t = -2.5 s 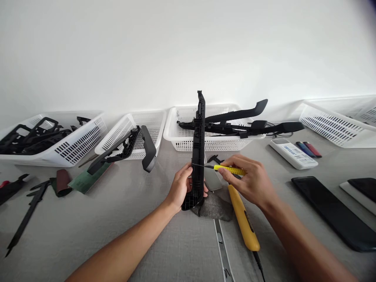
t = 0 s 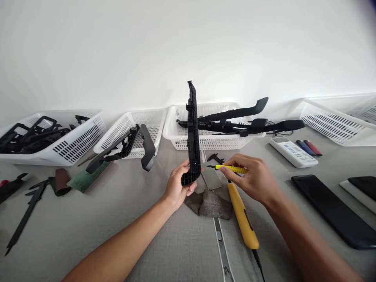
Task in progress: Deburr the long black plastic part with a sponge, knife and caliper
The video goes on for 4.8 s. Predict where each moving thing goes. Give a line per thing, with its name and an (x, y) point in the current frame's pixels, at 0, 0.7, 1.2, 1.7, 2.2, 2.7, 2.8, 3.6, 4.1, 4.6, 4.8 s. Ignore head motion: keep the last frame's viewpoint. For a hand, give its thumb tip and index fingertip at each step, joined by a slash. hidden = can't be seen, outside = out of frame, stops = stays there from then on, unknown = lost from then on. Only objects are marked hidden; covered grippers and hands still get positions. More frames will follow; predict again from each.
long black plastic part: (193, 135) (192, 134) (191, 134) (189, 133) (185, 133) (187, 134) (186, 134) (184, 135) (184, 136) (187, 137) (187, 137)
yellow utility knife: (230, 168) (228, 173) (229, 175) (225, 174) (227, 174) (218, 182) (218, 182) (230, 171) stops
left hand: (192, 168)/(198, 163) (189, 164)/(195, 163) (188, 164)/(193, 163) (187, 160)/(197, 159) (181, 156)/(199, 159) (180, 156)/(201, 161) (181, 156)/(201, 161) (188, 159)/(199, 163) (188, 159)/(199, 163) (191, 160)/(203, 163) (191, 161)/(203, 163)
right hand: (222, 167)/(227, 173) (219, 174)/(223, 176) (219, 175)/(223, 178) (219, 173)/(222, 177) (217, 172)/(221, 178) (211, 182)/(215, 186) (212, 184)/(216, 187) (221, 170)/(226, 175) (222, 170)/(228, 175) (223, 169)/(229, 172) (223, 170)/(228, 172)

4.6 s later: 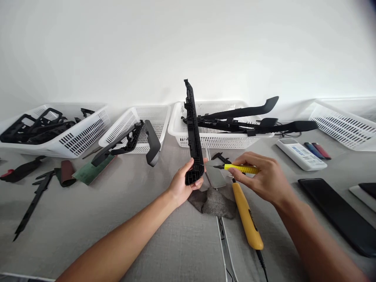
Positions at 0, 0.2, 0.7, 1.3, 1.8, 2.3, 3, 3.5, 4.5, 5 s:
long black plastic part: (193, 133) (193, 133) (193, 133) (196, 139) (196, 142) (191, 161) (193, 163) (197, 162) (208, 230) (233, 225)
yellow utility knife: (237, 168) (237, 168) (247, 172) (261, 127) hidden hidden hidden hidden hidden hidden
white and grey sanding sponge: (216, 175) (216, 175) (216, 175) (216, 175) (216, 175) (216, 175) (216, 175) (212, 166) (237, 188) (296, 218)
left hand: (196, 157)/(208, 160) (197, 157)/(208, 161) (196, 158)/(207, 162) (201, 164)/(209, 166) (201, 170)/(202, 165) (182, 210)/(177, 188) (185, 212)/(179, 190) (190, 220)/(180, 189) (204, 265)/(200, 213) (237, 269)/(216, 204)
right hand: (229, 167)/(234, 170) (228, 168)/(234, 171) (233, 167)/(242, 176) (237, 160)/(232, 158) (233, 156)/(225, 148) (253, 206)/(242, 178) (248, 206)/(240, 181) (218, 175)/(213, 163) (243, 208)/(234, 171) (290, 240)/(279, 193)

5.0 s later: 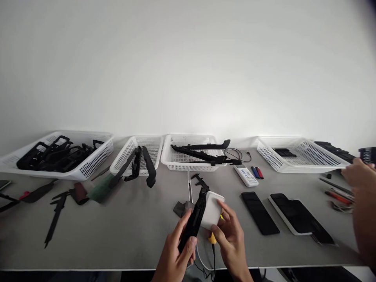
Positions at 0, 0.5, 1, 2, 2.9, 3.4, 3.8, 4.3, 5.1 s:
long black plastic part: (195, 219) (197, 223) (192, 225) hidden (192, 239) (191, 232) (192, 221) (196, 220) (192, 221)
white and grey sanding sponge: (212, 211) (214, 215) (206, 225) (205, 227) (205, 230) (210, 226) (209, 240) (205, 241) (208, 238)
right hand: (214, 222)/(217, 202) (213, 230)/(211, 206) (209, 235)/(210, 208) (209, 235)/(209, 208) (211, 231)/(208, 220) (213, 225)/(209, 215) (215, 233)/(210, 224) (212, 235)/(207, 225) (214, 232)/(209, 223)

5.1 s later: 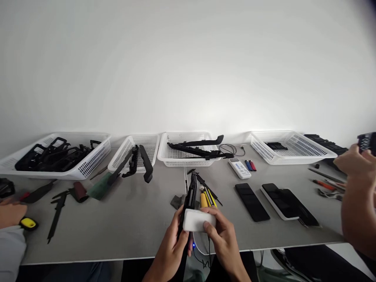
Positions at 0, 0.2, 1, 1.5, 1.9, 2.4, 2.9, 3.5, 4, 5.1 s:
long black plastic part: (186, 210) (185, 212) (188, 218) (192, 224) (197, 226) (195, 224) (190, 219) (186, 220) (189, 219) (195, 215)
white and grey sanding sponge: (199, 221) (204, 216) (205, 208) (204, 209) (220, 207) (212, 214) (227, 198) (196, 212) (197, 214) (206, 204)
left hand: (187, 225)/(185, 207) (184, 225)/(184, 206) (189, 230)/(191, 214) (191, 234)/(194, 218) (191, 244)/(197, 226) (190, 242)/(194, 225) (185, 236)/(187, 219) (183, 236)/(185, 220) (186, 240)/(189, 220) (190, 237)/(191, 214)
right hand: (206, 218)/(202, 211) (210, 215)/(206, 209) (206, 212)/(203, 206) (208, 209)/(208, 204) (223, 201)/(225, 192) (211, 207)/(211, 200) (222, 201)/(224, 196) (192, 220)/(195, 216) (191, 229)/(199, 214) (205, 212)/(211, 201)

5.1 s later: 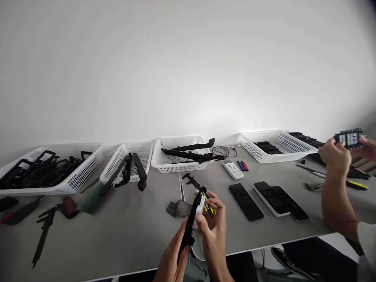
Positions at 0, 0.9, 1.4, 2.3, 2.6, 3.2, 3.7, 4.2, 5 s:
long black plastic part: (191, 221) (186, 223) (180, 215) (181, 238) (180, 246) (186, 229) (194, 236) (185, 226) (184, 215)
white and grey sanding sponge: (200, 208) (193, 224) (188, 229) (192, 231) (190, 233) (198, 217) (204, 205) (202, 197) (201, 221)
left hand: (187, 244)/(188, 220) (185, 238)/(185, 215) (177, 239)/(175, 223) (189, 248)/(190, 227) (192, 250)/(194, 235) (190, 249)/(191, 232) (195, 268)/(190, 230) (192, 257)/(196, 239) (191, 239)/(194, 237)
right hand: (199, 217)/(205, 205) (193, 220)/(197, 200) (181, 249)/(187, 226) (187, 242)/(188, 224) (186, 245)/(189, 224) (191, 234)/(196, 223) (197, 207)/(207, 200) (199, 201)/(207, 191) (206, 209)/(202, 215)

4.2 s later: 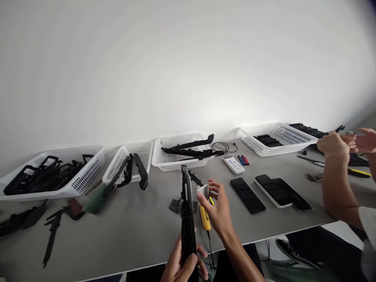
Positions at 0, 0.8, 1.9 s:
long black plastic part: (187, 222) (186, 212) (185, 212)
white and grey sanding sponge: (203, 193) (202, 217) (201, 209)
left hand: (194, 252)/(198, 235) (193, 234)/(197, 233) (190, 232)/(195, 232)
right hand: (199, 198)/(208, 188) (207, 205)/(203, 211) (199, 206)/(199, 217)

